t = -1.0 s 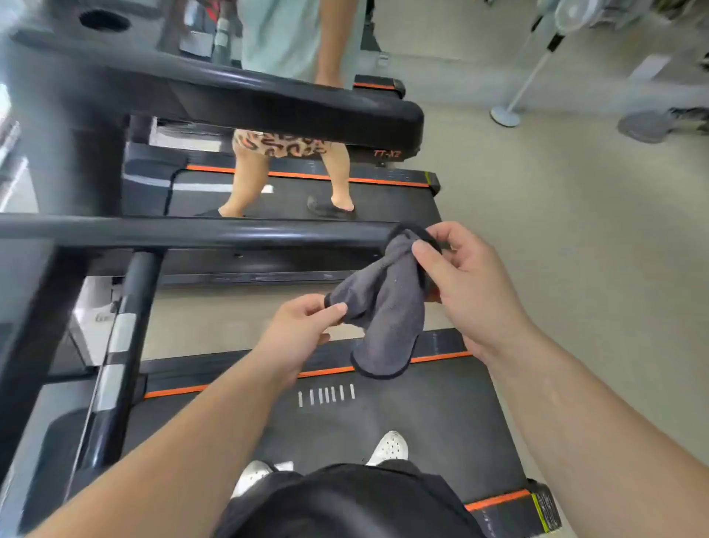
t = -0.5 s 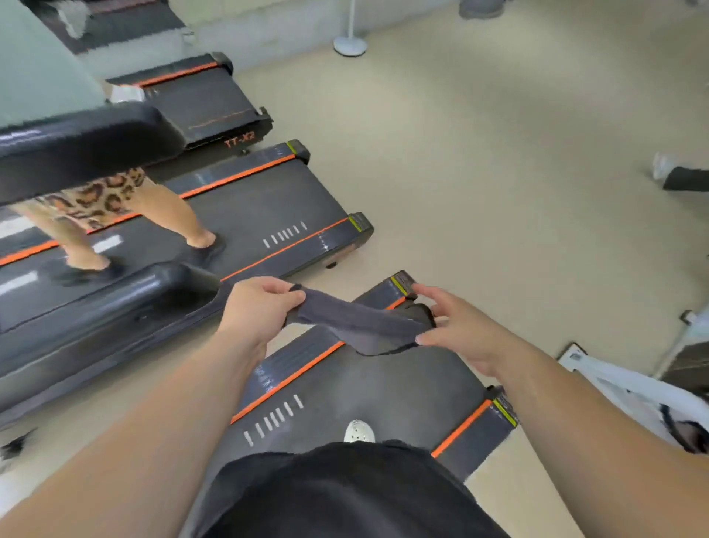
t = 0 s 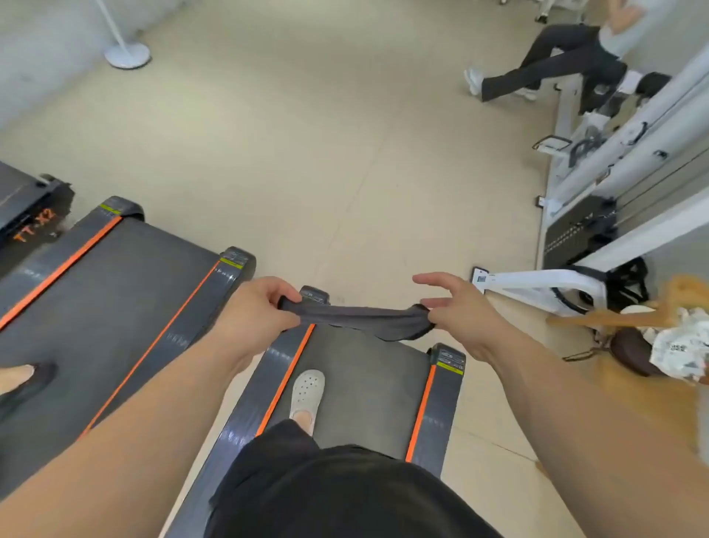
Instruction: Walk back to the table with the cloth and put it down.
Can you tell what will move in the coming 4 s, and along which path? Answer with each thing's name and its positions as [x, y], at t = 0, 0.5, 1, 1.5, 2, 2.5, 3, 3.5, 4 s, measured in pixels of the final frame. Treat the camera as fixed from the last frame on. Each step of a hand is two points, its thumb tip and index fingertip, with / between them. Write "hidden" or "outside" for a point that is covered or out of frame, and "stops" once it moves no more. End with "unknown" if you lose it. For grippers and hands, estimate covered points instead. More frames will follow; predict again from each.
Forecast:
dark grey cloth: [360, 319] [442, 226] [541, 173] [555, 190] [599, 197] outside outside outside outside
left hand: [292, 324]/[299, 305] [401, 195]/[403, 197] [501, 139]/[502, 142] [543, 159]/[542, 163] [607, 190]/[609, 193] outside outside outside outside
right hand: [439, 318]/[411, 281] [488, 258]/[480, 235] [591, 200]/[592, 193] [591, 205]/[591, 201] [612, 197]/[614, 195] outside outside outside outside

